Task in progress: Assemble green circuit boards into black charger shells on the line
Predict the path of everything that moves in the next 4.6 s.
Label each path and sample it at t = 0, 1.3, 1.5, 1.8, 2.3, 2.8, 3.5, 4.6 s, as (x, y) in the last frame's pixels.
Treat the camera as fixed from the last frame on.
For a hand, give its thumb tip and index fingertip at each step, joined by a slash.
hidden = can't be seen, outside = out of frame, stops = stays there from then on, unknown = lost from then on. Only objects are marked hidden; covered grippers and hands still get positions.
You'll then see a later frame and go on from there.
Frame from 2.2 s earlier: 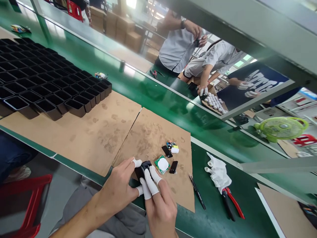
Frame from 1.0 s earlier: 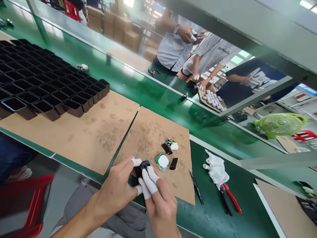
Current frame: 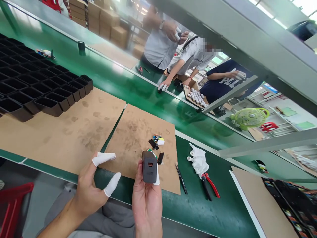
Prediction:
black charger with orange port: (150, 167) (141, 173) (139, 174) (139, 173) (136, 172) (129, 167) (128, 163) (127, 164)
black tweezers: (181, 179) (181, 179) (181, 179) (181, 179) (181, 179) (180, 175) (156, 186) (151, 186)
left hand: (113, 169)/(113, 156) (133, 180)/(133, 164) (133, 183)/(132, 165) (134, 182)/(132, 165) (133, 179)/(131, 163) (136, 175)/(126, 159) (131, 170)/(127, 151) (133, 173)/(124, 147)
right hand: (154, 168)/(149, 158) (147, 175)/(138, 167) (146, 174)/(138, 167) (145, 173)/(139, 166) (143, 170)/(138, 165) (174, 168)/(173, 165) (151, 178)/(145, 170) (147, 175)/(139, 187)

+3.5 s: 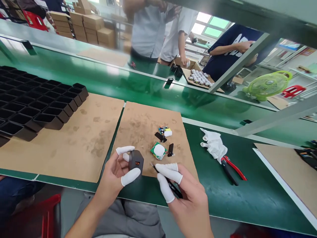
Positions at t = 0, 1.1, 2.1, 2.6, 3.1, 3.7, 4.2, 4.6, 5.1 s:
black charger with orange port: (135, 163) (135, 164) (134, 168) (136, 171) (128, 167) (130, 182) (126, 187) (125, 188) (122, 186)
black tweezers: (168, 182) (163, 183) (159, 179) (161, 180) (170, 184) (183, 199) (177, 202) (172, 201) (159, 194)
left hand: (139, 169)/(133, 150) (142, 172)/(129, 147) (136, 170)/(123, 147) (138, 175)/(128, 155) (127, 157)/(125, 150) (125, 167)/(128, 157) (124, 178)/(120, 161) (124, 184)/(111, 162) (123, 186)/(111, 164)
right hand: (161, 174)/(154, 167) (157, 171)/(150, 186) (148, 172)/(144, 158) (149, 174)/(140, 166) (159, 175)/(149, 173) (163, 186)/(153, 189) (160, 191)/(150, 197) (157, 193)/(155, 206) (147, 190)/(140, 194)

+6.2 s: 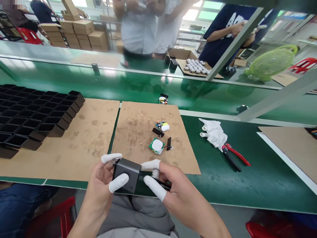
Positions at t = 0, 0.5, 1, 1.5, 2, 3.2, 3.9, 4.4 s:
black charger with orange port: (127, 175) (121, 164) (124, 160) (125, 154) (125, 153) (125, 151) stops
black tweezers: (157, 180) (199, 153) (201, 158) stops
left hand: (127, 174)/(116, 157) (113, 155)/(122, 148) (122, 157)/(113, 144) (125, 169)/(119, 147) (120, 172)/(124, 153) (120, 161)/(119, 146) (118, 159)/(124, 150) (115, 157)/(117, 149)
right hand: (147, 178)/(140, 174) (194, 151)/(196, 155) (187, 153)/(189, 148) (125, 161)/(121, 146) (127, 158)/(121, 147) (133, 159)/(121, 151) (134, 158)/(120, 153) (130, 155)/(120, 150)

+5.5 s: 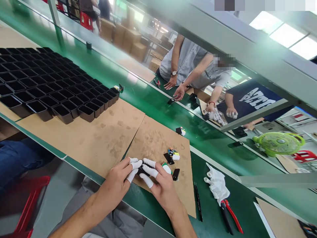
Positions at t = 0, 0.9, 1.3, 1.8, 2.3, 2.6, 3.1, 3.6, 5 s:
black charger with orange port: (142, 169) (184, 177) (179, 182) (172, 177) (182, 173) (171, 172) (157, 168) (176, 176) (191, 125)
green circuit board with plug cap: (181, 132) (181, 132) (181, 132) (170, 121) (160, 143) (153, 143) (151, 143) (151, 144) (159, 142)
left hand: (132, 169)/(144, 168) (130, 184)/(139, 172) (128, 172)/(136, 163) (167, 121)/(165, 115) (149, 144)/(153, 137) (149, 146)/(150, 139) (147, 146)/(149, 139) (148, 146)/(150, 139) (149, 148)/(153, 146)
right hand: (143, 175)/(139, 167) (157, 173)/(154, 164) (150, 183)/(146, 170) (140, 181)/(144, 169) (151, 178)/(147, 170) (148, 180)/(148, 169) (144, 182)/(144, 170) (171, 178)/(166, 171) (189, 126)/(189, 126)

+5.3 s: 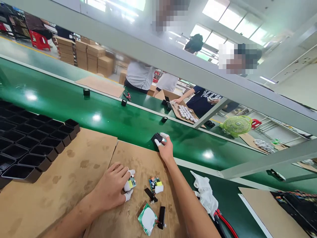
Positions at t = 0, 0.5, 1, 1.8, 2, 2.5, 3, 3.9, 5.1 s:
black charger with orange port: (157, 139) (142, 151) stops
green circuit board with plug cap: (130, 184) (126, 185) (139, 199) (161, 207) (158, 208) (152, 213) (167, 203) (148, 211) (139, 210)
empty black charger shell: (22, 174) (22, 174) (40, 162) (129, 182) (132, 191) (135, 207) (119, 207) (127, 212) (126, 209)
left hand: (128, 186)/(131, 181) (123, 188)/(130, 165) (53, 159)/(51, 157) (131, 195)/(131, 177) (132, 200)/(134, 183) (134, 213)/(141, 190) (137, 211)/(126, 196) (140, 220)/(138, 196) (132, 220)/(138, 195)
right hand: (158, 135)/(160, 133) (134, 194)/(126, 173) (128, 196)/(130, 185) (155, 216)/(157, 182) (156, 223)/(156, 186) (162, 221)/(156, 192) (178, 220)/(165, 181) outside/(151, 193) (134, 237)/(143, 194)

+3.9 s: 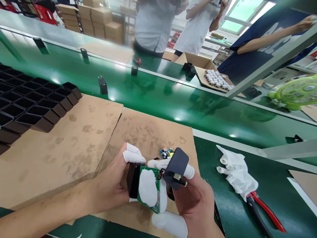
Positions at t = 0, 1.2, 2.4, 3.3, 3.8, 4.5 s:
green circuit board with plug cap: (151, 188) (145, 183) (150, 185) (147, 183) stops
left hand: (148, 192)/(145, 165) (140, 190)/(146, 165) (149, 201)/(154, 166) (147, 194)/(152, 164) (147, 193)/(154, 167) (145, 189)/(150, 172)
right hand: (143, 233)/(162, 163) (139, 210)/(152, 164) (148, 209)/(160, 165) (148, 207)/(158, 163) (135, 209)/(145, 166) (136, 200)/(139, 169)

